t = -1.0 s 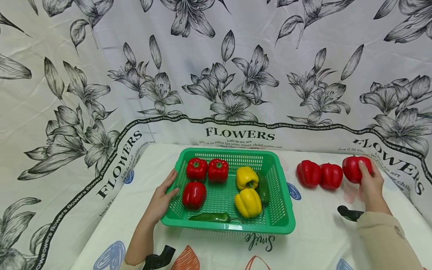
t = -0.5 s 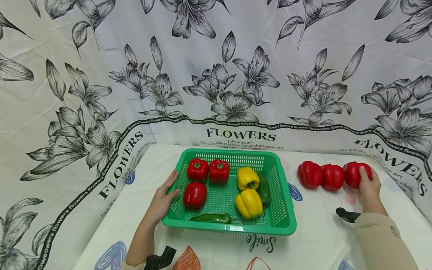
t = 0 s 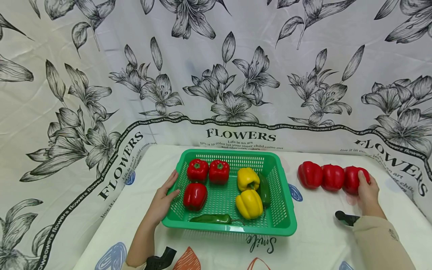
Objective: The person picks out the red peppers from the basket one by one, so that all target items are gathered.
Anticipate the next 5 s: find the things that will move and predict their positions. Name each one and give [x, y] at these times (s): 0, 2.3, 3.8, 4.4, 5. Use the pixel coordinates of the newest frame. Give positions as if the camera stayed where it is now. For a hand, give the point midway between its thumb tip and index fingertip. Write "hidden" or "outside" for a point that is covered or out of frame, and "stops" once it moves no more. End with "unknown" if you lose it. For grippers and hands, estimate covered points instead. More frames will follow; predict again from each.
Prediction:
right hand: [362, 170] [358, 166] [249, 159] [216, 172] [203, 182]

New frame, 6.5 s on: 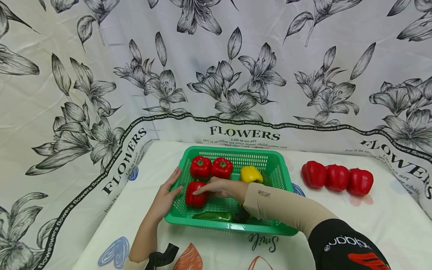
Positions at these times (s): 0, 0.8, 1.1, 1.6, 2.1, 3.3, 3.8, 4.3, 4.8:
red bell pepper: [196, 194] [197, 195] [199, 193] [207, 188] [220, 179] [268, 174] [287, 172] [305, 179] [313, 187]
right hand: [194, 192] [192, 192] [194, 192] [203, 185] [216, 176] [264, 164] [286, 162] [305, 166] [316, 173]

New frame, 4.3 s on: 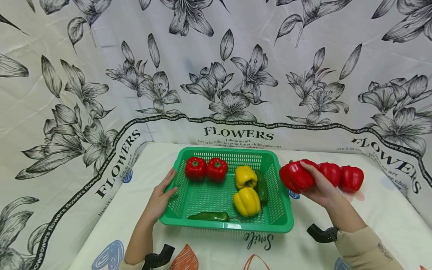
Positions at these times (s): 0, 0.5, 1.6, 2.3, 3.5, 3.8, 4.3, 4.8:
red bell pepper: [297, 177] [306, 184] [312, 191] [312, 195] hidden [306, 191] stops
right hand: [297, 165] [309, 171] [313, 183] [311, 186] unknown

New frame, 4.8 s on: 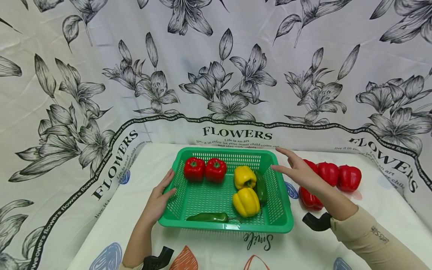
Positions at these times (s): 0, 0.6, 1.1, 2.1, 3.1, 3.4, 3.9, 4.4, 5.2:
right hand: [271, 157] [242, 158] [226, 162] [213, 169] [208, 171] [208, 171] [208, 171] [208, 171] [217, 164]

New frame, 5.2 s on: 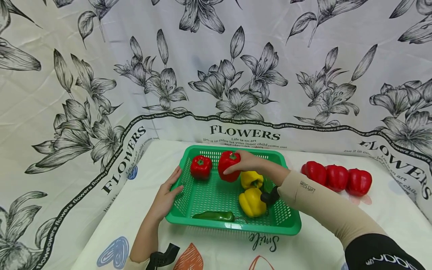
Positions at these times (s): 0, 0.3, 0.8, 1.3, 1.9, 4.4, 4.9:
red bell pepper: [229, 166] [239, 167] [255, 172] [271, 176] [293, 181] [354, 202] [351, 202]
right hand: [225, 163] [234, 163] [251, 165] [266, 170] [290, 174] [359, 193] [358, 193]

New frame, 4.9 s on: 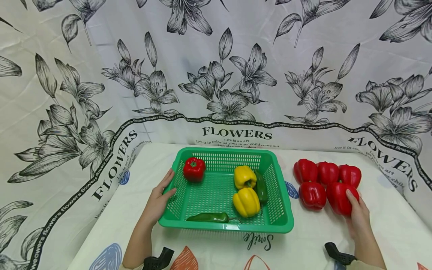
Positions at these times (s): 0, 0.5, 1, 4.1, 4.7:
red bell pepper: [342, 198] [340, 199] [339, 198] [331, 204] [331, 204]

